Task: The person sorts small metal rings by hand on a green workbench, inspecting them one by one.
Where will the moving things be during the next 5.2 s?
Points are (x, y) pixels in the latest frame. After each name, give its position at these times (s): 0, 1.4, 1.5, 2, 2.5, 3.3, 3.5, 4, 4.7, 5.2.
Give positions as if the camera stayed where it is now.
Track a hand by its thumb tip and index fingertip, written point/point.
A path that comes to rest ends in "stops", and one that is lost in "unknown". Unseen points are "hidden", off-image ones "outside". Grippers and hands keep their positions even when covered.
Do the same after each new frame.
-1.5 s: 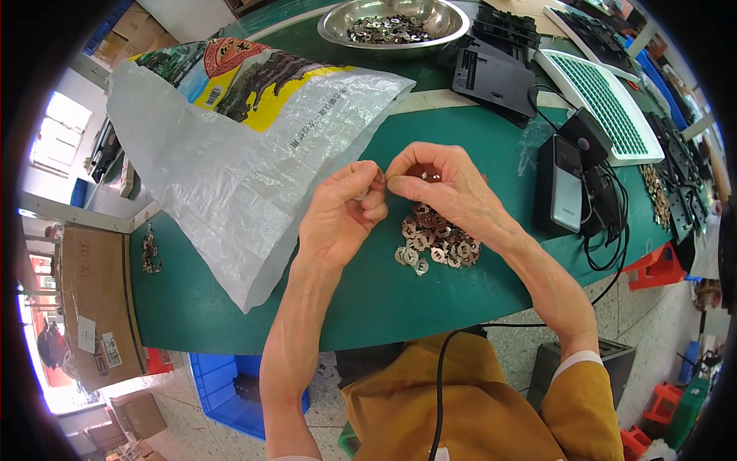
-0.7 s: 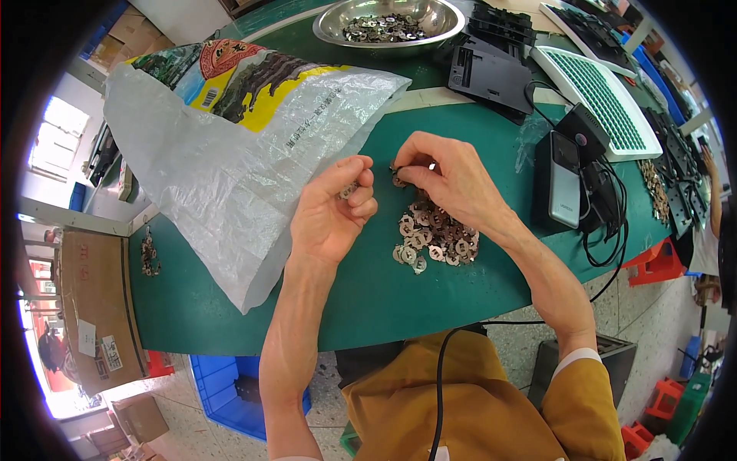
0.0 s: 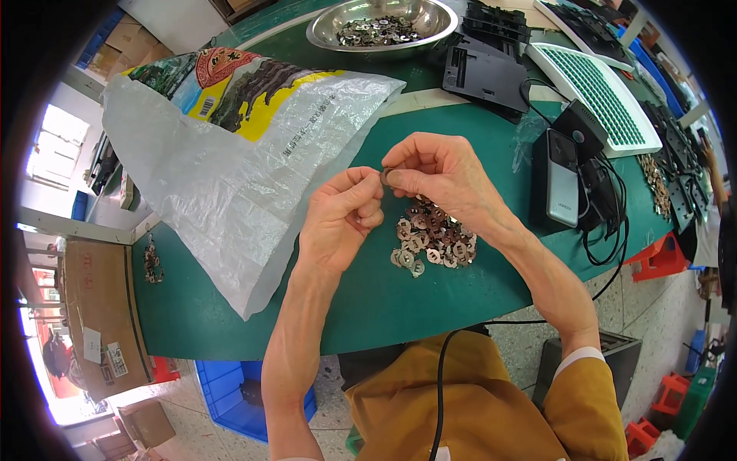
small flat metal ring: (386, 176) (387, 183) (386, 184) (385, 185) (384, 186) (387, 187) (392, 194) (384, 195) (387, 194) (377, 188)
left hand: (367, 177)/(376, 174) (371, 179)/(379, 171) (368, 179)/(377, 171) (371, 179)/(378, 172) (374, 179)/(377, 176) (379, 184)/(385, 178) (381, 185)/(388, 179) (373, 182)/(382, 179) (371, 184)/(383, 180) (361, 180)/(374, 182)
right hand: (396, 178)/(392, 171) (396, 173)/(382, 170) (395, 174)/(383, 172) (397, 174)/(391, 174) (396, 180)/(391, 178) (400, 179)/(400, 179) (402, 182)/(402, 181) (399, 182)/(399, 182) (394, 182)/(398, 185) (393, 188)/(384, 175)

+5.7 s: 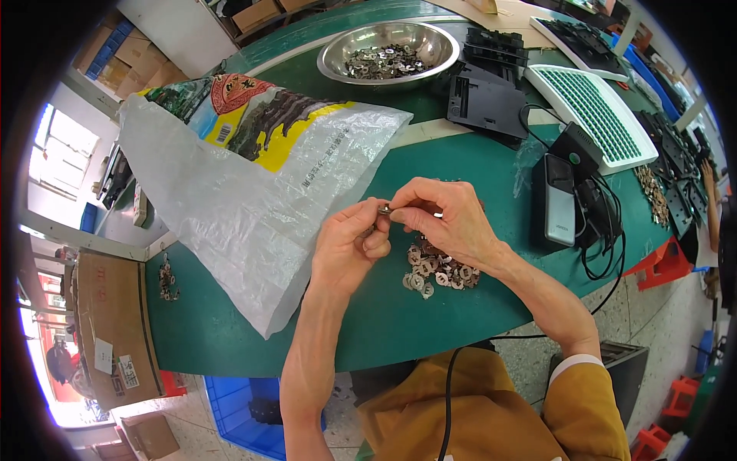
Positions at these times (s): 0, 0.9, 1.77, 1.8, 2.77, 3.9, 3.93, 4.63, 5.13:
small flat metal ring: hidden hidden (397, 221) (397, 221) (397, 221) (397, 221) (397, 221) (397, 212) (397, 205)
right hand: (401, 214)/(400, 208) (405, 197)/(406, 206) outside outside outside (427, 206)/(428, 202) (427, 205)/(429, 201) (402, 229)/(403, 225) (414, 196)/(410, 207)

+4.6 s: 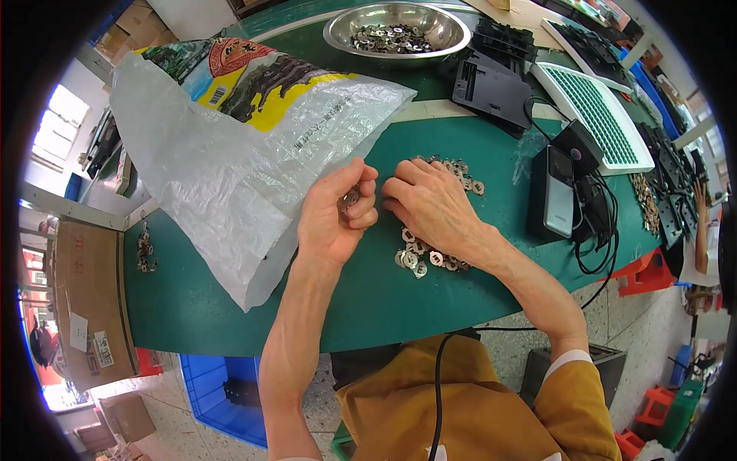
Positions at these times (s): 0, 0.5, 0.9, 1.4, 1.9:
handful of small metal rings: (349, 199) (367, 210) (364, 203) (368, 219) (367, 195)
left hand: (353, 162)/(367, 175) (382, 176)/(388, 182) (370, 173)/(378, 181) (392, 186)/(392, 183) (395, 190)/(392, 181)
right hand: (396, 205)/(399, 200) (416, 168)/(410, 180) (414, 179)/(407, 174) (410, 188)/(406, 180) (409, 192)/(404, 180)

